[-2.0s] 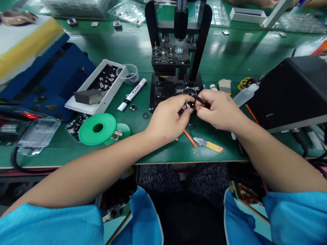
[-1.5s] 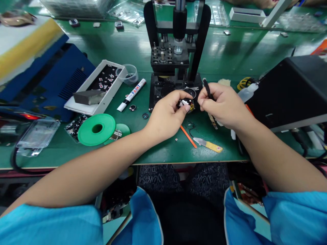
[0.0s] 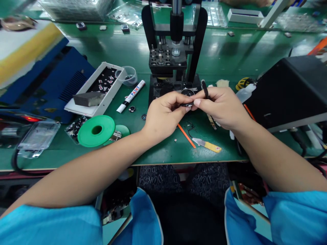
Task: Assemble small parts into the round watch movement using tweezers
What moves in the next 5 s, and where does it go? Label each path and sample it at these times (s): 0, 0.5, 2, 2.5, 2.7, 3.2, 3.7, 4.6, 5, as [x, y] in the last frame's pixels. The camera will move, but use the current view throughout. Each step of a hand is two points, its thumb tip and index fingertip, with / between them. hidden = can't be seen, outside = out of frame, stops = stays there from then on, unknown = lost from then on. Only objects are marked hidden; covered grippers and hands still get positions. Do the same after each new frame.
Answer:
thin black tweezer-like pick: [206, 91] [208, 90] [209, 90] [208, 91] [209, 90] [209, 89] [208, 90] [209, 87] [214, 86]
left hand: [188, 108]/[191, 105] [188, 108]/[192, 105] [191, 108]/[193, 103] [192, 108]/[193, 104] [192, 108]/[192, 103] [192, 109]/[193, 103] [194, 108]/[193, 104] stops
right hand: [192, 102]/[190, 106] [192, 100]/[191, 106] [193, 100]/[189, 104] [190, 101]/[190, 105] [190, 100]/[191, 104] [189, 100]/[192, 106] [189, 102]/[192, 105] [191, 101]/[196, 105] [194, 98]/[195, 100]

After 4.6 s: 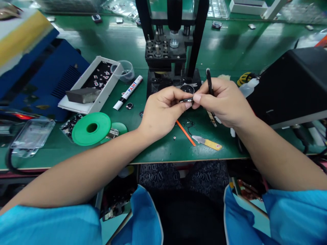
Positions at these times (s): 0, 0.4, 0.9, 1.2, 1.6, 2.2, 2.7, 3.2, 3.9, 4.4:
thin black tweezer-like pick: [210, 83] [215, 82] [212, 83] [209, 85] [212, 80] [201, 91] [202, 93] [211, 86] [210, 86] [203, 91]
left hand: [193, 106]/[191, 100] [195, 105]/[191, 98] [189, 107]/[194, 100] [189, 108]/[194, 100] [190, 105]/[190, 98] [190, 106]/[188, 100] [190, 107]/[190, 105] [195, 102]/[190, 95] [193, 105]/[197, 101] [187, 107]/[198, 109]
right hand: [190, 98]/[196, 102] [193, 95]/[195, 97] [196, 98]/[196, 100] [198, 98]/[200, 101] [200, 96]/[201, 97] [189, 106]/[196, 102] [193, 107]/[195, 106] [189, 102]/[196, 100] [187, 102]/[201, 102] [188, 109]/[198, 107]

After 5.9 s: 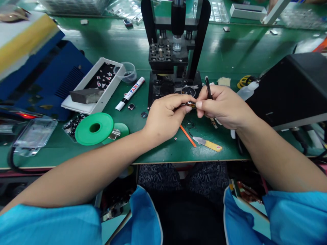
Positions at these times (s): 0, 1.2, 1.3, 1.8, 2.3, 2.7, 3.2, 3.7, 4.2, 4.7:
round watch movement: [190, 104] [189, 101] [188, 102] [188, 102] [187, 101] stops
thin black tweezer-like pick: [208, 89] [211, 85] [211, 86] [210, 87] [208, 88] [207, 90] [204, 92] [204, 91] [208, 87] [202, 87]
left hand: [187, 108]/[199, 107] [194, 105]/[197, 92] [193, 103]/[196, 91] [192, 103]/[196, 94] [191, 100]/[193, 94] [193, 98]/[193, 96] [192, 93]/[192, 96] [191, 90]/[186, 101] [198, 90]/[185, 102] [203, 101]/[186, 107]
right hand: [190, 105]/[200, 107] [189, 103]/[200, 101] [189, 104]/[199, 101] [189, 104]/[198, 103] [191, 107]/[197, 105] [190, 108]/[196, 106] [186, 109]/[195, 106] [186, 106]/[196, 106] [188, 101]/[196, 102] [188, 100]/[195, 102]

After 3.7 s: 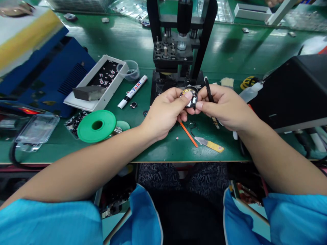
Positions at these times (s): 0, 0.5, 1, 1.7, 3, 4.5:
round watch movement: [190, 97] [189, 98] [190, 99] [199, 95] [196, 97] [197, 97]
thin black tweezer-like pick: [208, 91] [212, 87] [206, 87] [220, 78] [221, 88] [219, 89]
left hand: [195, 90]/[189, 100] [202, 90]/[189, 102] [206, 101]/[189, 106] [197, 105]/[199, 92] [190, 104]/[189, 104] [192, 106]/[189, 106]
right hand: [189, 106]/[199, 106] [192, 101]/[199, 102] [191, 100]/[199, 102] [199, 83]/[208, 94] [197, 91]/[206, 98] [198, 92]/[210, 100]

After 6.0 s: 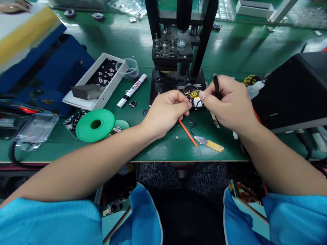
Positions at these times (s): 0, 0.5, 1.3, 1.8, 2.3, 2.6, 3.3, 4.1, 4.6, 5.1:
round watch movement: [196, 99] [196, 99] [194, 103] [199, 96] [198, 100] [196, 105] [190, 94] [187, 93] stops
thin black tweezer-like pick: [217, 86] [219, 85] [213, 92] [223, 78] [221, 81] [216, 92] [225, 76] [233, 80] [231, 83] [231, 84]
left hand: [190, 106]/[188, 107] [189, 107]/[187, 106] [185, 110]/[183, 109] [189, 106]/[189, 105] [190, 109]/[186, 108] [186, 113]/[184, 111] [193, 94]/[184, 92] [188, 94]/[182, 91] stops
right hand: [198, 94]/[208, 100] [196, 93]/[208, 100] [195, 99]/[206, 104] [203, 90]/[211, 96] [200, 95]/[207, 100] [192, 100]/[207, 105] [206, 74]/[207, 98] [199, 93]/[208, 90] [198, 97]/[205, 97] [197, 101]/[203, 97]

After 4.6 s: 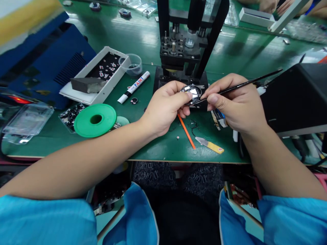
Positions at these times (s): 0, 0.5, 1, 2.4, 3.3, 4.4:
round watch movement: [192, 94] [192, 94] [193, 96] [197, 99] [189, 91] [190, 91]
left hand: [193, 96]/[188, 93] [194, 96]/[187, 94] [200, 96]/[191, 95] [207, 97]/[192, 93] [197, 89]/[192, 82] [192, 89]/[187, 86]
right hand: [205, 98]/[210, 98] [204, 102]/[208, 98] [207, 95]/[217, 97] [201, 96]/[216, 98] [208, 92]/[217, 93] [208, 95]/[214, 94]

